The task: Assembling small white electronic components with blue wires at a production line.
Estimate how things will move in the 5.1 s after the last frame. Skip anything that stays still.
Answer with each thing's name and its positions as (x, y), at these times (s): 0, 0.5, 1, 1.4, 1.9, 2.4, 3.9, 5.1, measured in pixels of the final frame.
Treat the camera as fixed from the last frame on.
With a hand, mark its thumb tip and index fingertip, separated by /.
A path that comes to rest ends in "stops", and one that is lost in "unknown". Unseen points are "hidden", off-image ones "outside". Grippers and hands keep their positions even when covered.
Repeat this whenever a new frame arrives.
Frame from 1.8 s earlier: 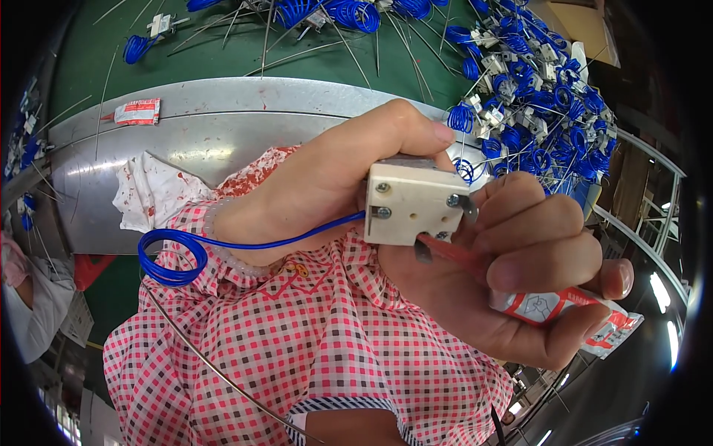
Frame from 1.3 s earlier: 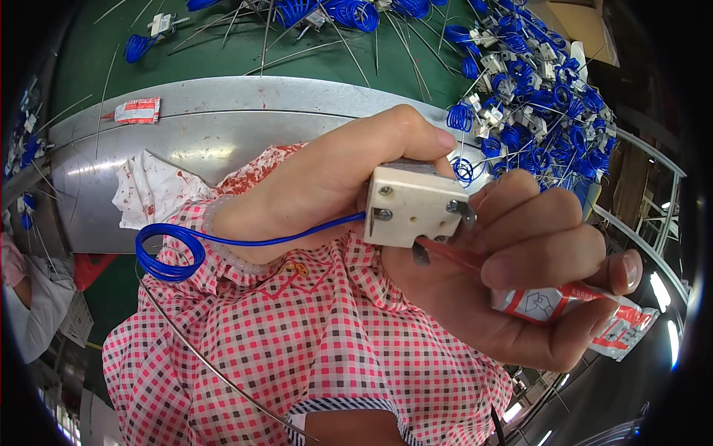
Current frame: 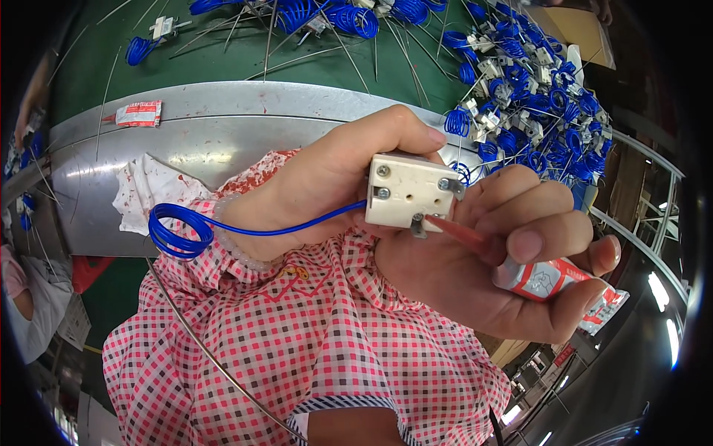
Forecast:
red and white glue tube: (540, 279) (569, 233) (566, 236) (563, 231) (564, 233) (554, 253) (490, 381) (429, 368)
white thermostat with blue coil: (410, 194) (373, 104) (500, 81) (500, 87) (500, 34) hidden hidden hidden
white thermostat with blue coil: hidden hidden hidden hidden hidden hidden (74, 56) (337, 300)
left hand: (418, 115)/(438, 192) (376, 52)/(403, 112) (517, 53)/(504, 63) (508, 90)/(509, 80) (503, 42)/(506, 24) (567, 63)/(560, 55) unknown
right hand: (594, 307)/(610, 238) (594, 257)/(611, 215) (580, 241)/(583, 225) (579, 240)/(581, 218) (574, 237)/(578, 220) (564, 256)/(568, 244) (504, 382)/(515, 370) (461, 386)/(473, 370)

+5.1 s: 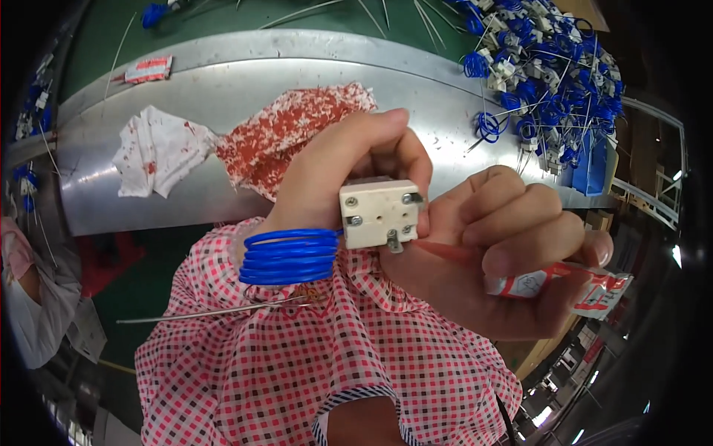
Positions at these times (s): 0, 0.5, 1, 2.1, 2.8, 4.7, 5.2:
red and white glue tube: (538, 283) (521, 287) (519, 272) (493, 284) (514, 257) (607, 207) (598, 196)
white thermostat with blue coil: (379, 214) (393, 215) (391, 200) (385, 183) (376, 183) hidden hidden
left hand: (391, 103)/(404, 191) (401, 110)/(414, 194) (405, 100)/(415, 177) (391, 95)/(405, 161) (390, 97)/(410, 160) unknown
right hand: (585, 304)/(611, 242) (572, 296)/(594, 245) (569, 281)/(592, 226) (536, 320)/(558, 258) (559, 275)/(568, 219) (613, 198)/(613, 189) (604, 187)/(603, 181)

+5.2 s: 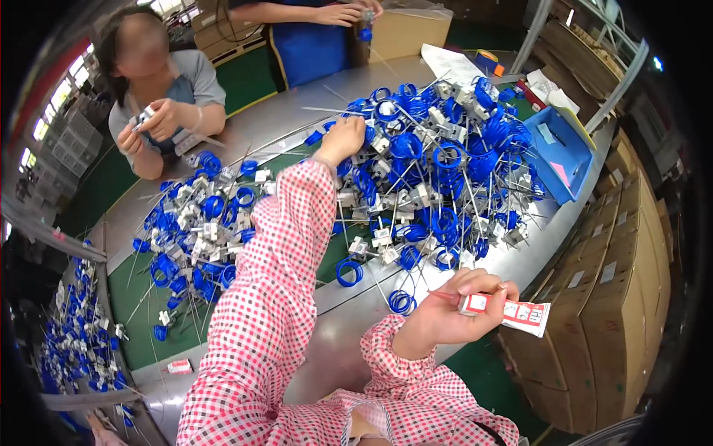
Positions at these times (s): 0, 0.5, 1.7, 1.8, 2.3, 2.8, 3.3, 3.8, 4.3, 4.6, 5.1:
red and white glue tube: (499, 309) (496, 327) (492, 326) (488, 335) (405, 385) (261, 365) (354, 388) outside outside outside outside
white thermostat with loose blue coil: hidden hidden (107, 270) (152, 327) (139, 378) (143, 384) (147, 413) (251, 438) (271, 435) (260, 432) (258, 430)
left hand: (363, 129)/(361, 123) (184, 113)/(180, 109) (81, 289)/(82, 268) (102, 325)/(103, 307) (153, 373)/(141, 371) (152, 384)/(141, 384) (159, 412)/(143, 405) (286, 435)/(254, 416) (300, 428)/(273, 416) (290, 429)/(267, 409) (290, 437)/(269, 406)
right hand: (504, 288)/(501, 281) (507, 304)/(494, 298) (500, 301)/(494, 293) (493, 310)/(487, 304) (382, 362)/(392, 349) (235, 346)/(248, 335) (333, 369)/(334, 361) outside outside outside outside

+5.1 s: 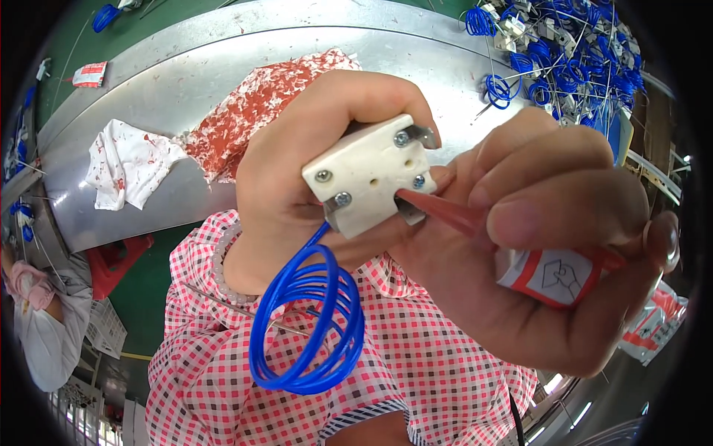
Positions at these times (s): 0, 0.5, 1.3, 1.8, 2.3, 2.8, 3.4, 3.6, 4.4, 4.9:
red and white glue tube: (557, 275) (547, 293) (560, 272) (546, 240) (604, 166) (619, 164) (619, 185) (623, 187) (629, 247) (646, 246)
white thermostat with loose blue coil: (370, 176) (359, 200) (360, 220) (349, 206) (339, 141) (399, 113) (397, 125) (395, 128) (391, 149) (389, 148)
left hand: (447, 214)/(390, 111) (445, 228)/(412, 148) (387, 309)/(405, 189) (387, 280)/(398, 172) (395, 190)/(386, 124) (441, 175)/(441, 104) (445, 195)/(444, 109) (444, 197)/(441, 109) (439, 200)/(434, 123) (439, 197)/(436, 123)
right hand: (639, 336)/(583, 277) (625, 347)/(627, 247) (650, 296)/(642, 146) (666, 261)/(614, 31) (604, 142)/(591, 72) (643, 169)/(644, 92) (638, 193)/(649, 108) (638, 191)/(649, 107) unknown

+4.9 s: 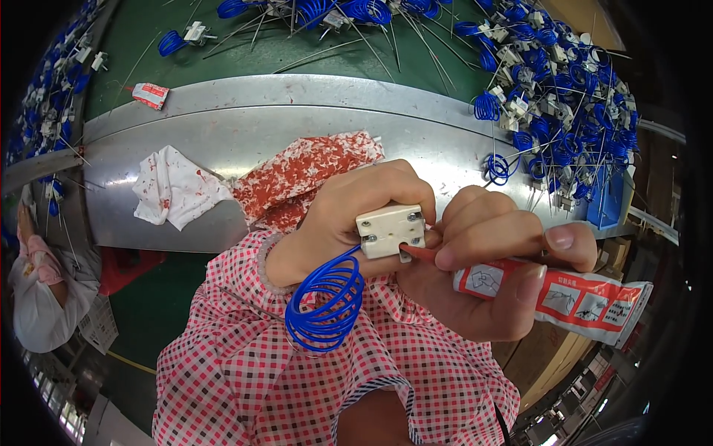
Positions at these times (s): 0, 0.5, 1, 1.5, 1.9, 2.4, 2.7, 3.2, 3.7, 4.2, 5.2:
red and white glue tube: (537, 291) (534, 282) (531, 276) (524, 271) (606, 268) (612, 277) (612, 267) (606, 271) (606, 285) (592, 324) (424, 215)
white thermostat with loose blue coil: (391, 231) (390, 227) (391, 221) (383, 217) (370, 115) hidden (625, 70) hidden hidden hidden hidden
left hand: (423, 262)/(424, 214) (421, 261)/(424, 211) (425, 259)/(422, 209) (419, 245)/(414, 207) (420, 145)/(406, 88) unknown
right hand: (543, 280)/(574, 213) (551, 276)/(569, 215) (560, 287)/(576, 216) (553, 279)/(567, 215) (611, 275)/(630, 242) (615, 275)/(619, 262) (617, 264)/(617, 254) (618, 270)/(618, 255) (626, 273)/(620, 263) (610, 304)/(613, 289) (403, 195)/(405, 178)

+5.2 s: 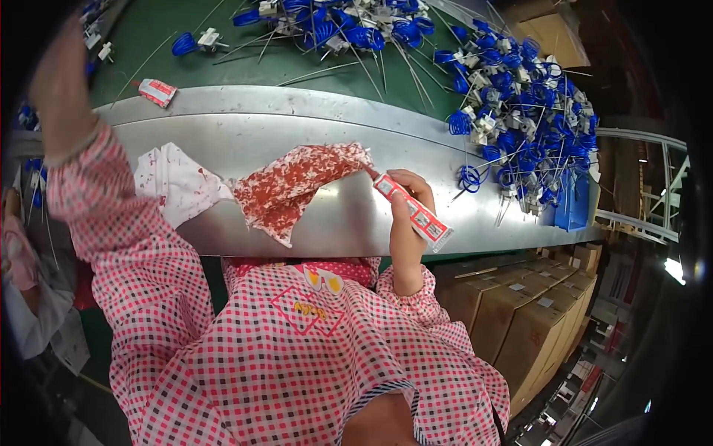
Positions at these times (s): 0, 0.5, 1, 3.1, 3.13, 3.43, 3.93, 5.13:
red and white glue tube: (409, 207) (366, 211) (361, 215) (416, 199) (416, 199) (407, 193) (379, 219) (377, 230)
white thermostat with blue coil: hidden (214, 155) (302, 203) (285, 214) stops
right hand: (389, 190)/(390, 176) (358, 201)/(364, 184) (357, 210)/(356, 190) (410, 189)/(404, 182) (410, 189)/(405, 181) (399, 183)/(396, 175) (378, 215)/(369, 196) (382, 225)/(375, 212)

